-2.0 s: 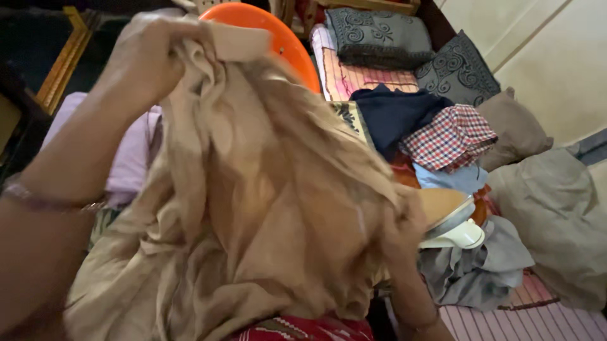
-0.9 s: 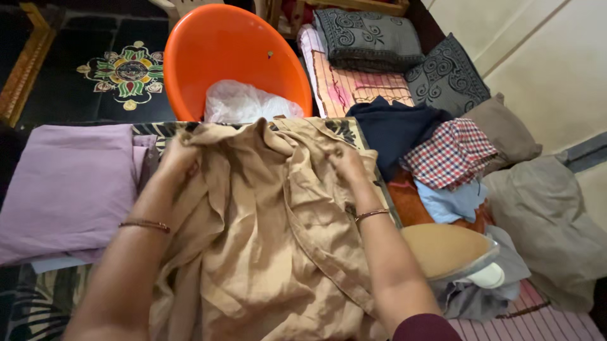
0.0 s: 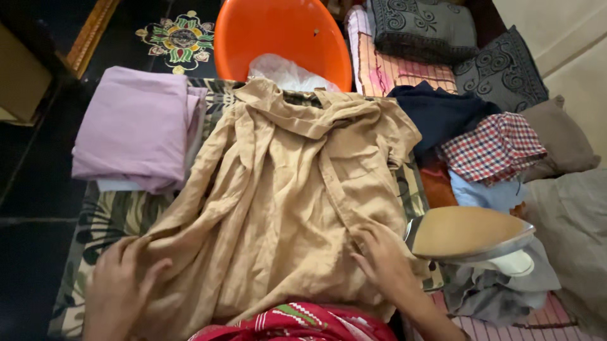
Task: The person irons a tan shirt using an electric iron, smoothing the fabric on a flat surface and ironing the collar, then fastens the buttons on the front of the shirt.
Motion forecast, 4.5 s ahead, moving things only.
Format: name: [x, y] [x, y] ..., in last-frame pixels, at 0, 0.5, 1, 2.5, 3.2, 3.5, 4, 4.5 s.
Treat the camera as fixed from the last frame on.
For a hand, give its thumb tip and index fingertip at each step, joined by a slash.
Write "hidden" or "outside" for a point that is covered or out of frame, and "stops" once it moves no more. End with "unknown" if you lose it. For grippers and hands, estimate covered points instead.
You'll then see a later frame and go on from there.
tan button-up shirt: [283, 204] [287, 211] [281, 178] [305, 179] [304, 172] [305, 170] [302, 165] [302, 175]
left hand: [164, 264]/[146, 241] [157, 299]/[174, 267] [247, 211]/[239, 188] [277, 166]/[271, 151] [230, 74]/[221, 76] [252, 88]/[234, 88] [231, 58]/[228, 57] [287, 124]/[267, 119]
right hand: [352, 254]/[355, 231] [380, 299]/[372, 284] [290, 134]/[285, 130] [357, 137]/[364, 126] [386, 81]/[389, 82] [380, 85]/[384, 80] [356, 99]/[359, 84] [331, 113]/[348, 99]

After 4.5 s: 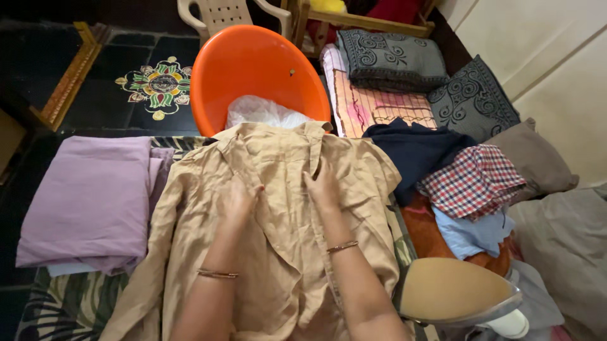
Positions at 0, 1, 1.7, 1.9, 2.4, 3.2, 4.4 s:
tan button-up shirt: [280, 242] [280, 236] [282, 232] [282, 231] [281, 239] [277, 259] [278, 260]
left hand: [260, 187]/[239, 183] [275, 175]/[276, 168] [282, 173]/[282, 165] [282, 168]/[281, 166] [278, 190]/[275, 190] [276, 212]/[275, 210] [275, 206]/[278, 210]
right hand: [305, 172]/[321, 156] [285, 170]/[291, 162] [294, 164]/[295, 163] [293, 164]/[293, 164] [286, 182]/[285, 184] [285, 216]/[285, 211] [280, 215]/[277, 212]

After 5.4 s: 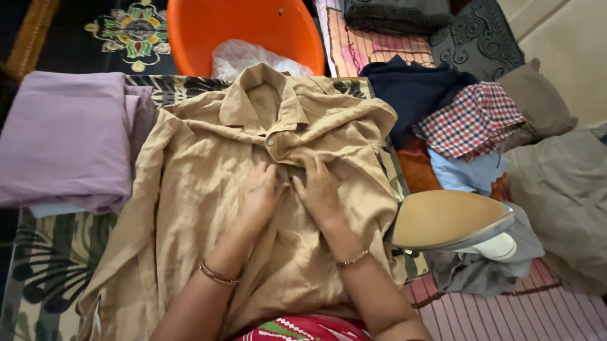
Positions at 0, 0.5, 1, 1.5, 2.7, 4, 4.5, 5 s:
tan button-up shirt: [275, 194] [271, 206] [272, 204] [275, 204] [268, 204] stops
left hand: [286, 187]/[275, 173] [259, 259]/[259, 245] [273, 187]/[276, 183] [284, 192]/[278, 186] [281, 209]/[281, 203] [280, 199]/[275, 197] [275, 192]/[273, 186] [266, 237]/[265, 229]
right hand: [294, 177]/[300, 158] [303, 185]/[305, 179] [290, 193]/[300, 181] [303, 201]/[306, 195] [301, 206]/[309, 202] [283, 210]/[287, 204] [305, 195]/[304, 188] [321, 224]/[321, 218]

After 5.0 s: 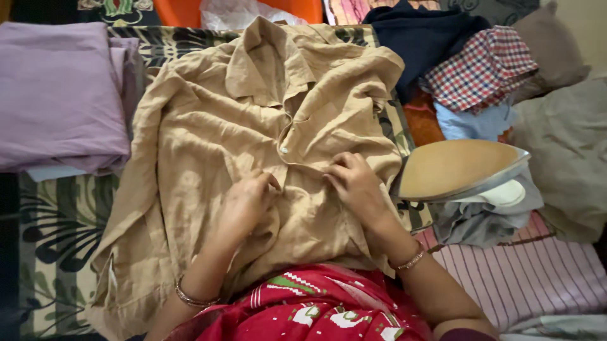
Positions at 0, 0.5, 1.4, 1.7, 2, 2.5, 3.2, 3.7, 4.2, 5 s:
left hand: [272, 192]/[270, 184] [281, 198]/[277, 193] [281, 191]/[282, 186] [283, 190]/[285, 187] [284, 190]/[281, 191] [276, 175]/[270, 163] [284, 141]/[268, 130] [282, 234]/[282, 230] [303, 211]/[297, 199] [304, 203]/[297, 200]
right hand: [328, 177]/[327, 171] [298, 196]/[304, 192] [295, 193]/[291, 193] [291, 194]/[290, 193] [287, 197]/[292, 193] [301, 183]/[298, 173] [323, 206]/[324, 190] [324, 191]/[324, 181] [324, 195]/[326, 187] [313, 199]/[316, 197]

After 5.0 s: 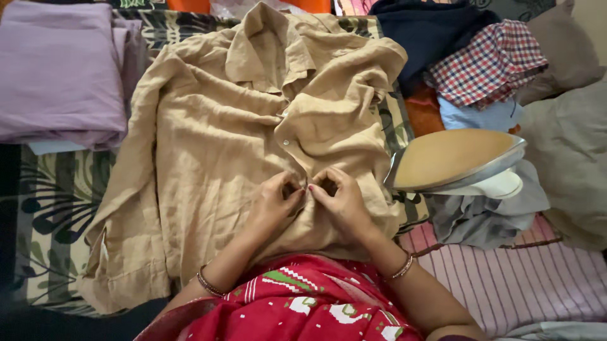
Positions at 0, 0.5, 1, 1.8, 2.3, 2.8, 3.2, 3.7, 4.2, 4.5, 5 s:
left hand: [303, 191]/[296, 187] [302, 186]/[299, 182] [300, 186]/[295, 187] [296, 182]/[288, 172] [279, 241]/[274, 226] [256, 158]/[256, 151] [278, 195]/[274, 190] [286, 197]/[281, 195] [287, 195]/[285, 194] stops
right hand: [313, 188]/[316, 186] [312, 191]/[310, 186] [305, 193]/[307, 187] [307, 186]/[305, 185] [333, 225]/[336, 215] [328, 170]/[326, 158] [294, 188]/[294, 188] [290, 190]/[293, 190] [293, 193]/[294, 186] stops

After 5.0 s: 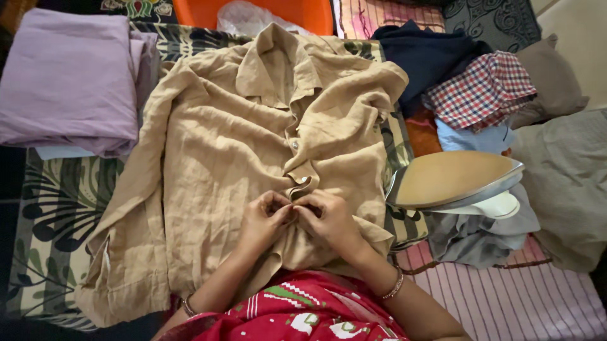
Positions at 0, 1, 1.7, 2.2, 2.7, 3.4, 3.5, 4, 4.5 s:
tan button-up shirt: [272, 166] [271, 170] [273, 177] [285, 167] [280, 145] [280, 147] [280, 147] [272, 133] [275, 122]
left hand: [289, 208]/[289, 206] [285, 204]/[282, 202] [121, 239]/[100, 228] [77, 176]/[86, 169] [47, 32]/[48, 24] [189, 79]/[186, 70] [191, 75]/[187, 69] [163, 5]/outside outside
right hand: [299, 210]/[298, 204] [296, 207]/[291, 200] [378, 256]/[371, 229] [380, 189]/[376, 173] [373, 78]/[392, 66] [399, 51]/[418, 45] [376, 67]/[417, 37] [367, 49]/[368, 47] [363, 26]/[363, 24]

